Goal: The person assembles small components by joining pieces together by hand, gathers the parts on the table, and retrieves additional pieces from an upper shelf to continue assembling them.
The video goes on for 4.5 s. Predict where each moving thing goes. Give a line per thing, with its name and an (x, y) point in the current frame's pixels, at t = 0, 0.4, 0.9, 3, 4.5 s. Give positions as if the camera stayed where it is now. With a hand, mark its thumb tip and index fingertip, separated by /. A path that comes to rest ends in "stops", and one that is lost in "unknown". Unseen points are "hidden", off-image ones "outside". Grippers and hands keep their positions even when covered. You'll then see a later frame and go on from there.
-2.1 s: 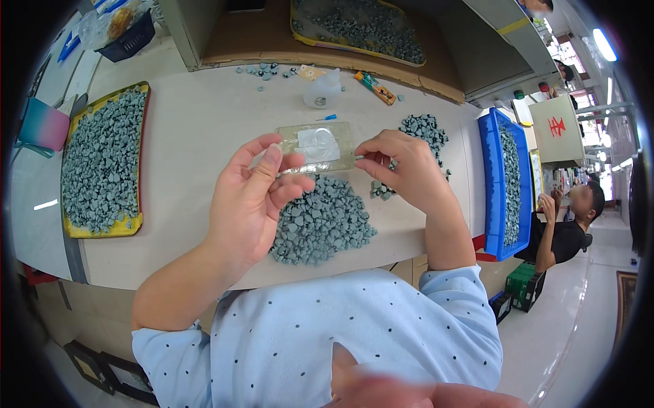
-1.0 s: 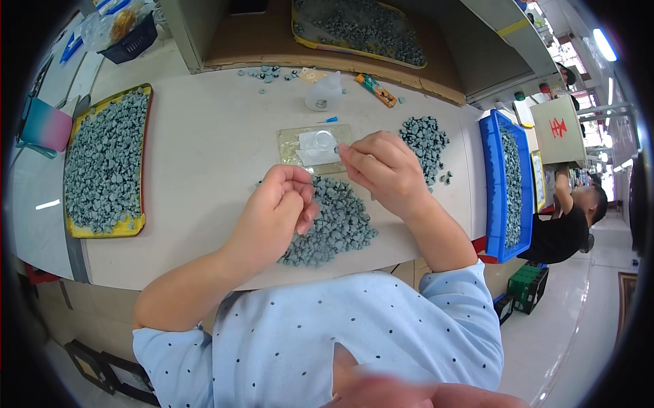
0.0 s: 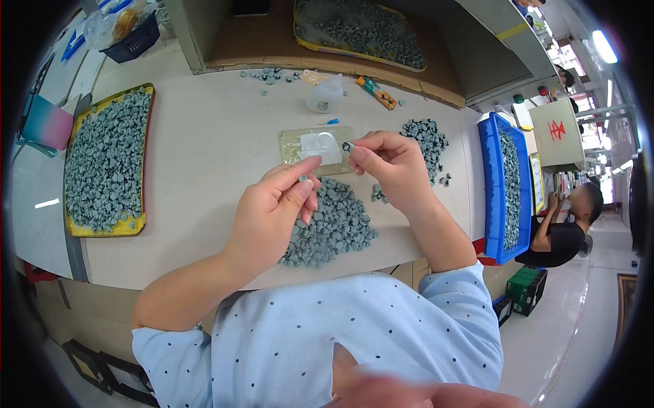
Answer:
small black and grey-green piece: (347, 147) (354, 152) (346, 167) (355, 179) hidden
small grey-green cap piece: (304, 178) (321, 177) (323, 173) (352, 180) hidden
left hand: (308, 184)/(318, 167) (315, 179)/(321, 168) (315, 173)/(322, 174) (349, 191)/(342, 194) (380, 235)/(374, 234)
right hand: (354, 152)/(348, 148) (363, 153)/(357, 154) (353, 176)/(351, 164) (366, 187)/(366, 172) (436, 177)/(433, 167)

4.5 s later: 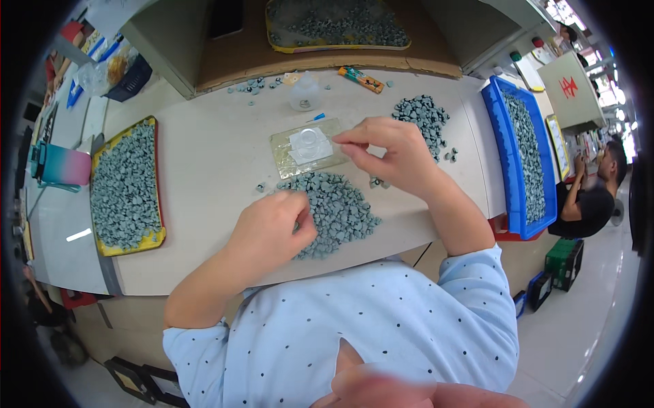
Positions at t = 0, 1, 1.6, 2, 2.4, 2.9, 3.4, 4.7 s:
pile of small grey-green assembled parts: (333, 212) (324, 226) (310, 230) (253, 243) (186, 220) (133, 183) (78, 169) (116, 229)
left hand: (306, 217)/(297, 217) (341, 310)/(342, 243) (313, 304)/(302, 228) (235, 318)/(204, 255) (145, 288)/(97, 254) (46, 252)/(38, 235) unknown
right hand: (351, 149)/(339, 140) (367, 301)/(359, 231) (333, 304)/(308, 237) (244, 317)/(206, 267) (144, 286)/(106, 263) (54, 258)/(42, 238) unknown

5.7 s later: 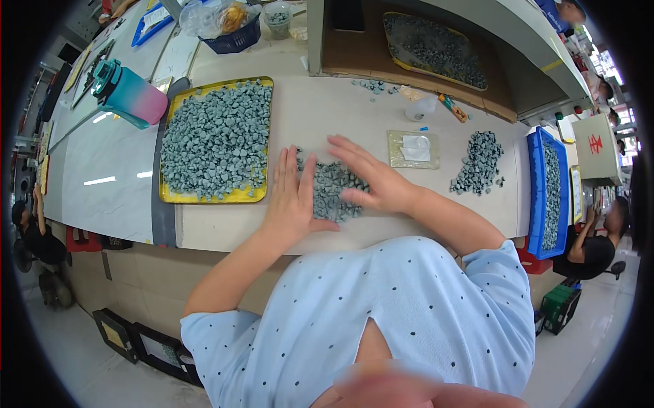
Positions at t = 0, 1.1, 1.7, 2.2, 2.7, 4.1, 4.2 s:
pile of small grey-green assembled parts: (333, 190) (340, 184) (336, 189) (209, 144) (217, 144) stops
left hand: (332, 225)/(312, 156) (305, 207)/(300, 196) (290, 195)/(283, 190) (174, 152)/(171, 150) (179, 167)/(187, 160) (326, 185)/(327, 165) (298, 178)/(299, 164)
right hand: (342, 199)/(331, 149) (319, 203)/(324, 190) (308, 202)/(324, 203) (202, 143)/(223, 151) (225, 140)/(219, 146) (358, 190)/(352, 165) (341, 196)/(333, 171)

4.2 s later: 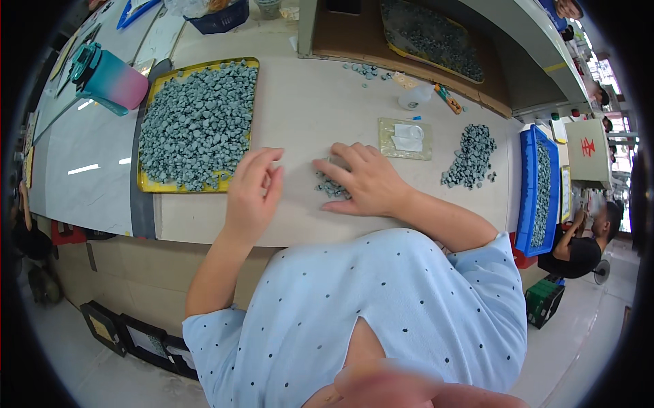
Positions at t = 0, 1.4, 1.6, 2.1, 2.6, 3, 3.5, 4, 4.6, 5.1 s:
left hand: (279, 171)/(281, 154) (151, 196)/(148, 184) (162, 193)/(160, 181) (181, 190)/(179, 176) (179, 219)/(173, 207) (227, 208)/(225, 189) (262, 198)/(259, 175) (256, 160)/(253, 140) (338, 143)/(345, 133) (359, 145)/(362, 135)
right hand: (331, 194)/(322, 163) (171, 132)/(187, 132) (171, 134)/(175, 127) (286, 167)/(257, 140) (260, 161)/(258, 161) (203, 148)/(199, 144) (333, 254)/(364, 210) (508, 216)/(519, 199) (509, 207)/(519, 190) (508, 276)/(521, 261)

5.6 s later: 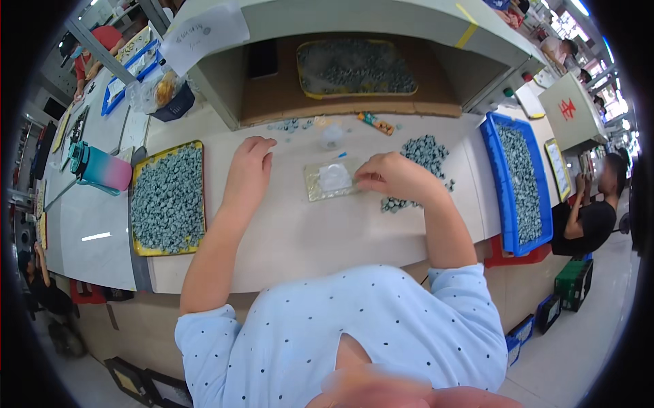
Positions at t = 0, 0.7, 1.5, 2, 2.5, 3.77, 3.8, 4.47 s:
handful of small grey-green pieces: hidden hidden hidden hidden hidden (274, 174) (274, 177) (266, 187)
left hand: (269, 157)/(272, 144) (398, 76)/(394, 44) (416, 74)/(422, 69) (399, 65)/(408, 54) (407, 73)/(409, 71) (283, 173)/(280, 172) (283, 179)/(280, 176) (279, 205)/(259, 166)
right hand: (363, 184)/(362, 176) (442, 116)/(441, 117) (422, 104)/(422, 105) (427, 110)/(428, 113) (437, 122)/(438, 124) (378, 140)/(378, 139) (376, 141)/(377, 139) (385, 138)/(385, 137)

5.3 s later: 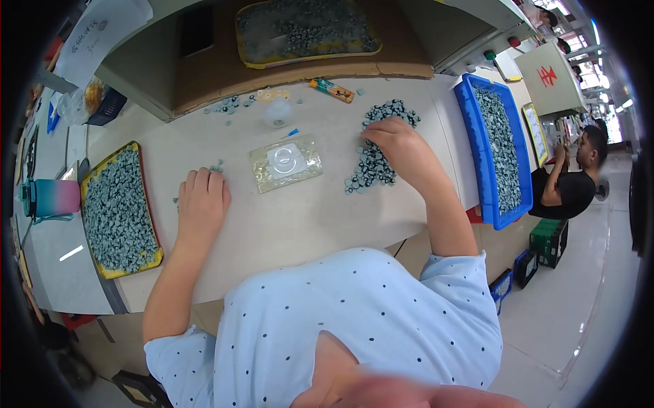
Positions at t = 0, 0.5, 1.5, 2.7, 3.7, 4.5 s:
handful of small grey-green pieces: (207, 182) (163, 188) (221, 186) (242, 193) (246, 198) (246, 196)
small black and grey-green piece: hidden hidden (309, 143) (292, 146) (273, 151) (257, 177)
left hand: (222, 185)/(217, 181) (154, 162)/(162, 178) (222, 165)/(236, 159) (241, 168)/(253, 169) (247, 170)/(253, 183) (247, 171)/(244, 193)
right hand: (380, 144)/(369, 135) (348, 150)/(341, 147) (320, 151)/(311, 139) (302, 153)/(296, 146) (278, 158)/(276, 151) (267, 182)/(260, 175)

